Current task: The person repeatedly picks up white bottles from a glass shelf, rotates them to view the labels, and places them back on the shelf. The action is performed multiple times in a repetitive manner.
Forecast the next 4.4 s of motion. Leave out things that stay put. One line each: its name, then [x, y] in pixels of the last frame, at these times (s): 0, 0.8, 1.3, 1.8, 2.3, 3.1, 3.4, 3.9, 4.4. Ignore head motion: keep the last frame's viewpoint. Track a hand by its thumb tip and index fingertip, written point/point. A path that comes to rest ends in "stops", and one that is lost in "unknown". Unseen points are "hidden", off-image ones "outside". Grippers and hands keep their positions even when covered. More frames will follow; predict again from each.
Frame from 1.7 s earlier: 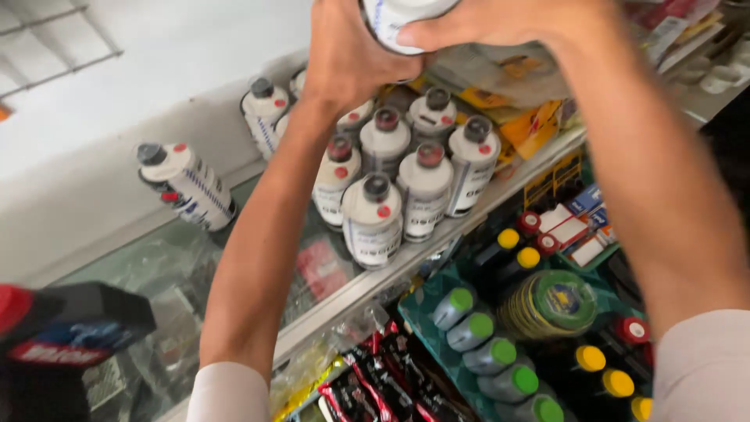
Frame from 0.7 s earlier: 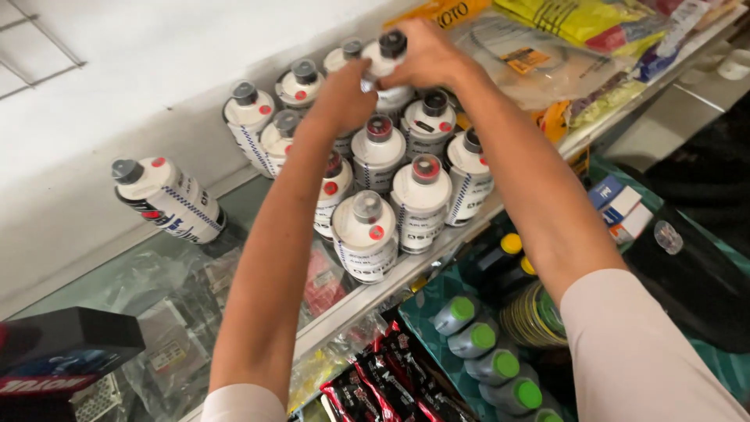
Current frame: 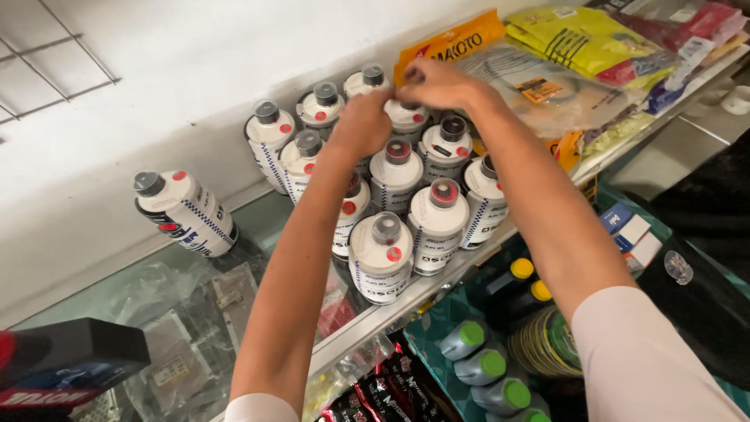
white oil bottle with grey cap: [366, 89] [363, 83] [366, 49] [401, 221] outside outside outside outside outside
left hand: [376, 116]/[394, 94] [369, 133]/[371, 126] [368, 134]/[368, 130] [383, 150]/[388, 99] outside/[429, 391] outside/[406, 420] outside outside outside
right hand: [402, 97]/[409, 76] [361, 104]/[374, 69] [361, 54]/outside unknown

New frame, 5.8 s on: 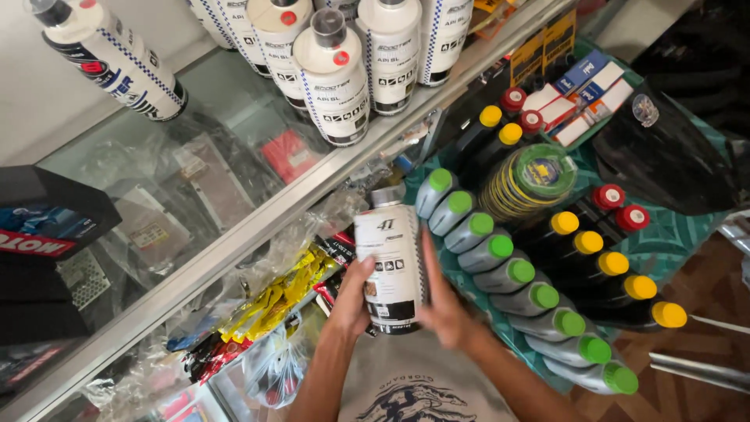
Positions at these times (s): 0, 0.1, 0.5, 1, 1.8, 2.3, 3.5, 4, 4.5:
white oil bottle with grey cap: [391, 265] [399, 266] [387, 263] [373, 264] [391, 271] [385, 261] [379, 267] [365, 249] [379, 263]
small grey wiping cloth: hidden hidden hidden [402, 285] [409, 225] hidden [421, 238] [443, 237] [462, 237]
left hand: [370, 262]/[386, 252] [373, 254]/[392, 253] [370, 258]/[377, 250] [364, 265]/[372, 261] [359, 256]/[388, 259] [357, 261]/[379, 254] [346, 263]/[373, 261] [379, 282]/[346, 242] [388, 301]/[365, 233]
right hand: [410, 315]/[420, 234] [411, 283]/[415, 207] [409, 333]/[412, 254] [404, 357]/[398, 288] [406, 298]/[410, 221] [418, 322]/[418, 243] [420, 301]/[416, 228] [439, 304]/[407, 288] [461, 261]/[456, 264]

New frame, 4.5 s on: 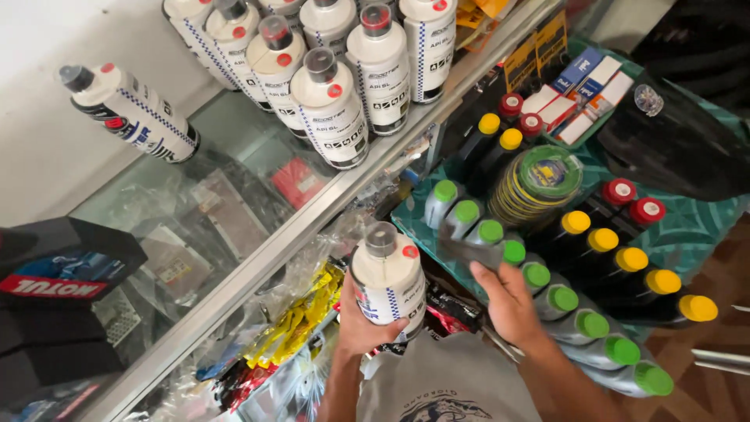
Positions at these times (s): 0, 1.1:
white oil bottle with grey cap: [389, 285] [413, 322]
small grey wiping cloth: [469, 251] [382, 272]
left hand: [403, 322]/[373, 256] [409, 366]/[403, 296]
right hand: [470, 274]/[466, 277] [421, 256]/[385, 288]

